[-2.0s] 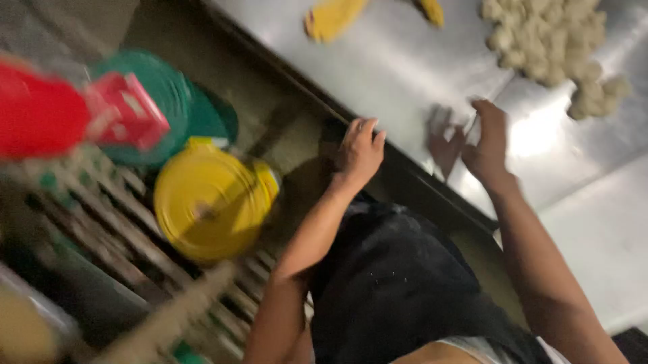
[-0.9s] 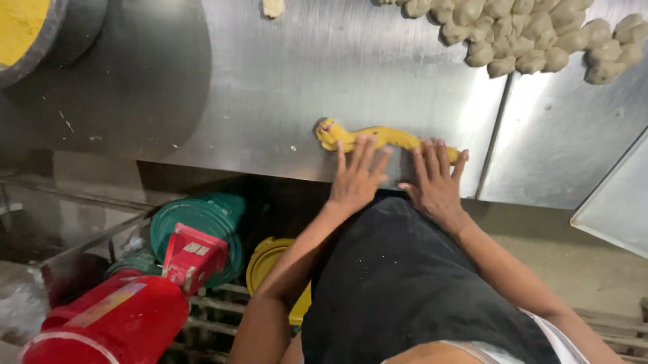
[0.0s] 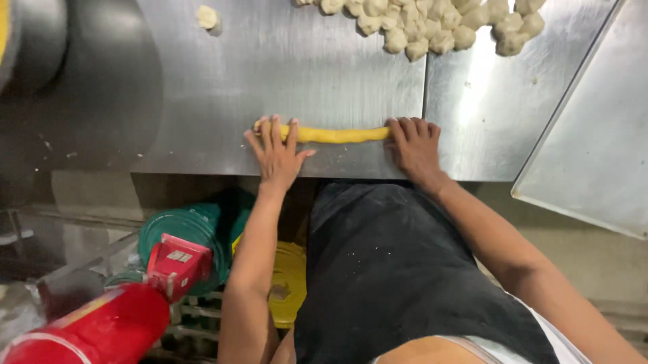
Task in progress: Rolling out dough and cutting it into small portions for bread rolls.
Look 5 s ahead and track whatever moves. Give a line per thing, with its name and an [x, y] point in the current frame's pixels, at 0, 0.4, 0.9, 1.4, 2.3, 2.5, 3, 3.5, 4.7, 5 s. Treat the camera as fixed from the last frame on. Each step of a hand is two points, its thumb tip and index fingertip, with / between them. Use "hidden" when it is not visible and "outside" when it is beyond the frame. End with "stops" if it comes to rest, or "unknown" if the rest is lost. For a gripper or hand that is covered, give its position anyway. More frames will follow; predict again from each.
yellow dough rope: [336, 135] [319, 80] [324, 87] [324, 87] [275, 77] [272, 75] [295, 74] stops
metal baking tray: [595, 136] [595, 136] [595, 136] [631, 97] [545, 136] stops
white dough piece: [207, 17] [207, 17] [207, 17] [243, 7] [216, 199] [212, 201] [238, 134] [396, 127] hidden hidden
small yellow filling piece: hidden hidden hidden hidden hidden hidden [345, 103] [405, 125] hidden hidden
left hand: [309, 149]/[291, 119] [276, 104]/[264, 96] [218, 40]/[191, 27] [252, 18]/[238, 11] [223, 199]/[218, 193] [221, 203]/[216, 195] [252, 130]/[252, 122] [407, 129]/[410, 115] [367, 135]/[365, 122] [365, 129]/[360, 119]
right hand: [389, 143]/[390, 120] [375, 89]/[380, 74] [592, 206]/[586, 208] [543, 189]/[545, 184] [351, 80]/[355, 66] [344, 81]/[344, 76] [343, 110]/[345, 96] [406, 126]/[409, 111] [382, 83]/[408, 40] [392, 78]/[419, 34]

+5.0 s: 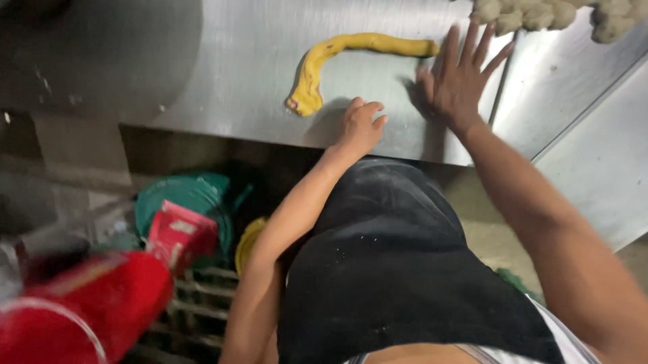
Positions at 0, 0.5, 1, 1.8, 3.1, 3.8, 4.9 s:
white dough piece: hidden [412, 109] [412, 108] [413, 107] [432, 136] [592, 116] outside
left hand: [385, 119]/[382, 108] [404, 98]/[405, 96] [395, 101]/[397, 92] [399, 109]/[397, 98] [308, 133]/[300, 127] [344, 127]/[337, 121] [451, 5]/outside
right hand: [423, 70]/[458, 26] [409, 99]/[409, 93] [411, 97]/[408, 99] [416, 114]/[411, 100] [425, 151]/[433, 129] [617, 109]/[614, 98] outside/[639, 209]

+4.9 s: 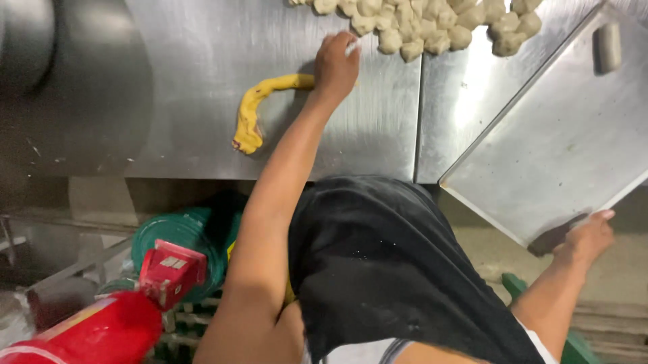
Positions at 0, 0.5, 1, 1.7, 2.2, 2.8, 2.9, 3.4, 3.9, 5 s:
yellow dough rope: [261, 89] [261, 89] [206, 120] [229, 112] stops
white dough piece: hidden [297, 21] [161, 234] [251, 147] [326, 154] [311, 140] [312, 148] [334, 154] [316, 152] [319, 157]
small yellow filling piece: hidden hidden hidden [282, 154] [344, 149] [323, 131] [325, 138] [326, 137] [328, 137] hidden
left hand: [358, 49]/[353, 41] [312, 22]/[303, 13] [168, 230]/[162, 215] [269, 141]/[268, 129] [341, 152]/[345, 135] [321, 164]/[326, 140] [315, 165]/[321, 152] [298, 161]/[295, 150] [323, 133]/[328, 130] [326, 148]/[327, 136]
right hand: [610, 210]/[591, 211] [492, 168]/[503, 156] [274, 125]/[262, 117] [282, 165]/[283, 144] [342, 148]/[351, 149] [326, 145]/[329, 141] [331, 145]/[336, 140] [324, 115]/[342, 81] [337, 141]/[325, 126] [339, 149]/[329, 135]

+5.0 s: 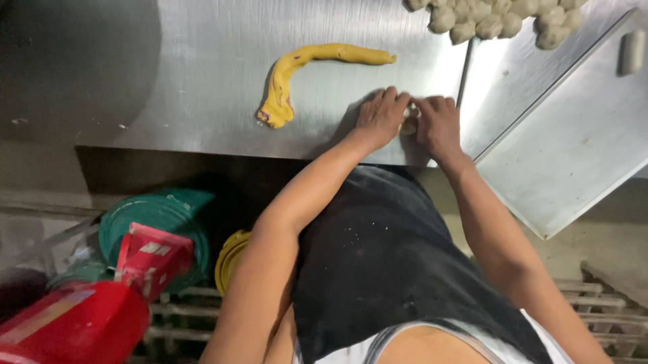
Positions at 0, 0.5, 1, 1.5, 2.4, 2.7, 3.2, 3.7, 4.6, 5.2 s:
yellow dough rope: [304, 54] [304, 54] [304, 54] [304, 54] [304, 54] [304, 54] [304, 54] [270, 68] [281, 57] [250, 72]
white dough piece: [410, 119] [404, 142] [412, 94] [452, 131] outside outside outside hidden hidden hidden
white dough piece: hidden hidden hidden hidden hidden [464, 22] [467, 48] [309, 154] [292, 100] [375, 111]
left hand: [400, 115]/[404, 102] [375, 134]/[368, 118] [310, 153]/[301, 145] [323, 144]/[316, 135] [384, 108]/[377, 99] [459, 37]/[467, 25] [449, 62]/[457, 24] [311, 160]/[306, 144] [295, 98]/[297, 95] [373, 109]/[376, 96]
right hand: [420, 116]/[413, 100] [404, 162]/[413, 138] [404, 90]/[437, 55] [454, 131]/[453, 122] [641, 95]/outside [592, 140]/[604, 129] [510, 132]/[513, 127] [349, 79]/[346, 66] [368, 69]/[376, 56] [380, 109]/[379, 98]

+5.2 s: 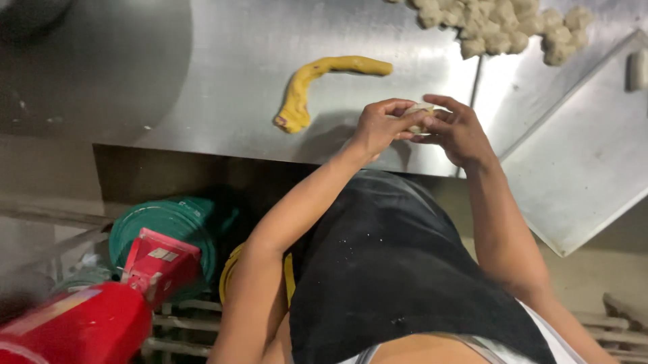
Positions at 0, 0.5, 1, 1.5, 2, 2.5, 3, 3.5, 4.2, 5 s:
white dough piece: [419, 117] [410, 118] [416, 114] [417, 118] [418, 121] [413, 118] [411, 123] [413, 122] [416, 121] [409, 137]
small yellow filling piece: hidden [412, 118] [420, 109] [419, 113] [418, 116] [411, 128] [410, 133] [409, 133] hidden hidden
left hand: [418, 115]/[418, 103] [409, 119]/[398, 119] [405, 128]/[406, 123] [367, 138]/[364, 130] [403, 116]/[415, 96] [411, 113]/[404, 95] [407, 119]/[399, 112] [407, 119]/[401, 105] [403, 117]/[408, 101] [382, 139]/[373, 123]
right hand: [425, 115]/[424, 105] [420, 126]/[420, 124] [430, 116]/[430, 111] [402, 92]/[425, 59] [426, 112]/[425, 95] [424, 118]/[432, 105] [420, 122]/[434, 113] [420, 121]/[422, 107] [426, 119]/[422, 105] [408, 166]/[417, 133]

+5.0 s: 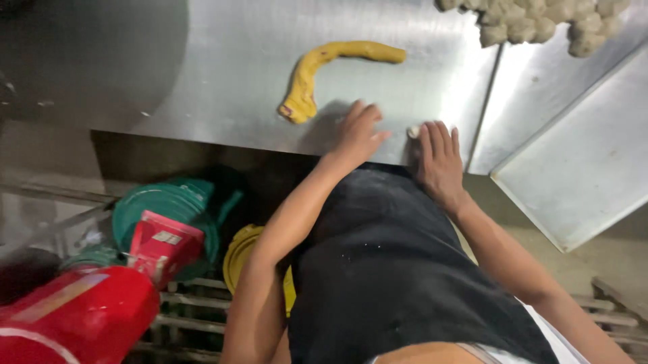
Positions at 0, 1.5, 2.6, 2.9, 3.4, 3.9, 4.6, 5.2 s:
yellow dough rope: [321, 55] [321, 55] [321, 55] [321, 55] [321, 55] [321, 55] [297, 58] [335, 55]
white dough piece: [414, 132] [647, 166] hidden hidden hidden hidden hidden hidden
white dough piece: hidden hidden [460, 17] [447, 30] [416, 48] [344, 130] [291, 115] [291, 109]
left hand: [387, 134]/[377, 118] [368, 137]/[363, 132] [454, 32]/[459, 10] [445, 46]/[439, 32] [364, 133]/[354, 120] [348, 135]/[349, 122] [289, 119]/[284, 108] [292, 110]/[291, 103]
right hand: [412, 162]/[422, 129] [636, 171]/[646, 168] outside [563, 136]/[572, 128] [412, 63]/[422, 43] [369, 131]/[370, 111] [386, 62]/[388, 58] [399, 63]/[403, 55]

